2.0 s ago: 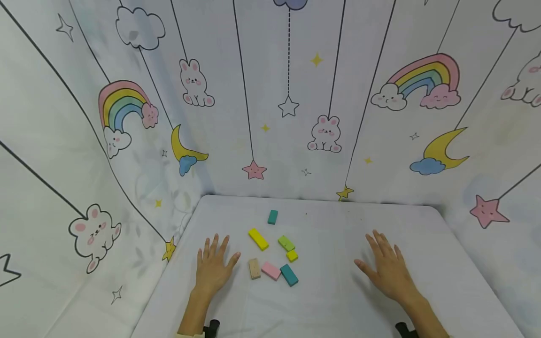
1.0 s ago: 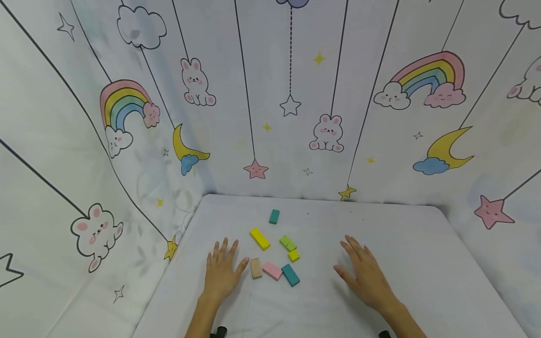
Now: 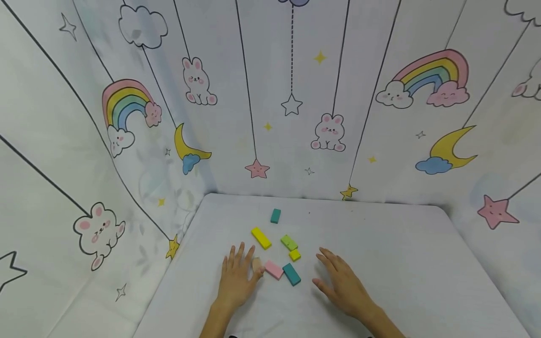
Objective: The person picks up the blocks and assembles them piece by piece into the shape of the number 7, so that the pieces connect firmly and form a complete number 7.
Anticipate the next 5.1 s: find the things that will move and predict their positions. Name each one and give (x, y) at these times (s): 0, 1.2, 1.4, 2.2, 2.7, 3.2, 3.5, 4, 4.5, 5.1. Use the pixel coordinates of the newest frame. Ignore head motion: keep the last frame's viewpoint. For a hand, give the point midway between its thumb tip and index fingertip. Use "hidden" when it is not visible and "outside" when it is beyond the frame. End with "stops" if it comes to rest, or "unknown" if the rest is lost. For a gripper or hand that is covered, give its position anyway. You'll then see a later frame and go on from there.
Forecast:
long teal block: (292, 274) (292, 274) (292, 274) (292, 274) (292, 275) (295, 277) (297, 278) (302, 277) (307, 278) (312, 280)
right hand: (317, 269) (298, 278) (297, 278) (293, 277) (290, 278) (294, 281) (297, 281) (301, 282) (306, 282) (311, 285)

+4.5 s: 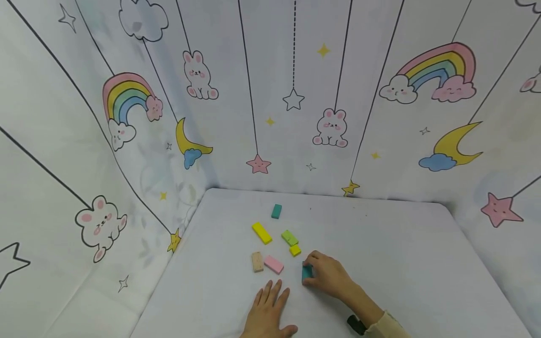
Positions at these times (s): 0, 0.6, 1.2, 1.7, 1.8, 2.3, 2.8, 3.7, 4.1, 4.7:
long teal block: (307, 273) (311, 276) (314, 277) (316, 278) (317, 278) (318, 280) (319, 281) (319, 284) stops
right hand: (305, 277) (311, 280) (313, 282) (316, 283) (316, 283) (317, 285) (318, 285) (319, 289) (318, 292) (310, 279)

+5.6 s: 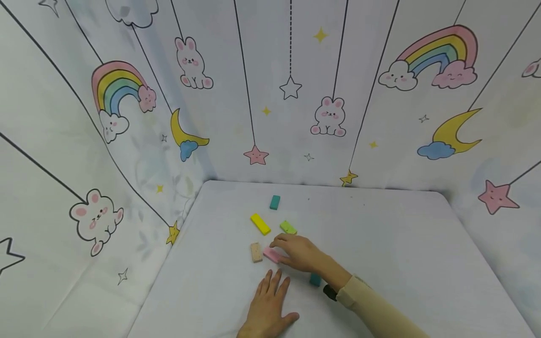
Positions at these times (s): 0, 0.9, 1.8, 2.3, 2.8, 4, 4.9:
pink block: (272, 254) (267, 251) (276, 253) (286, 251) (294, 250) (314, 246) (322, 248)
left hand: (295, 298) (313, 287) (320, 283) stops
right hand: (275, 255) (267, 255) (276, 255) (286, 256) (293, 256) (312, 252) (321, 251)

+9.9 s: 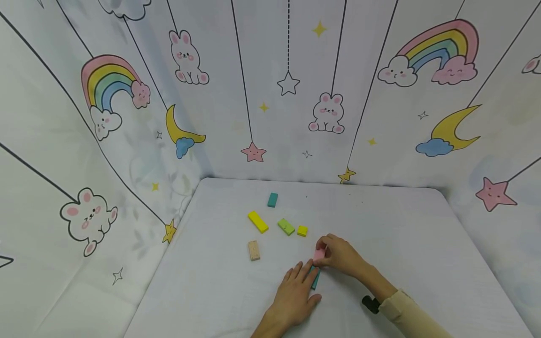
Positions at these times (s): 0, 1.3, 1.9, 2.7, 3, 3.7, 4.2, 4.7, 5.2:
right hand: (318, 259) (318, 254) (318, 245) (308, 236) (301, 231) (289, 227) stops

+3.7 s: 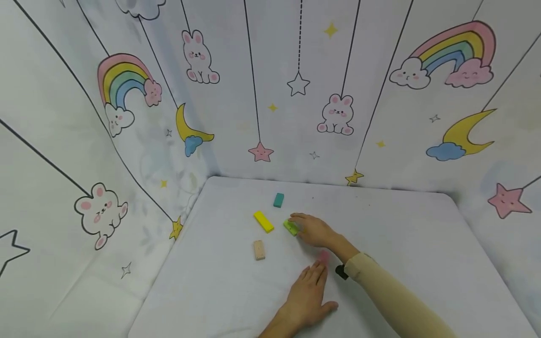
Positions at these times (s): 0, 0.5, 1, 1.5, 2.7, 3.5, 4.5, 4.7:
light green block: (291, 227) (290, 227) (290, 228) (290, 225) (299, 218) (308, 216) (317, 218) (319, 219)
right hand: (294, 228) (292, 230) (292, 229) (291, 228) (300, 218) (309, 217) (318, 219) (320, 220)

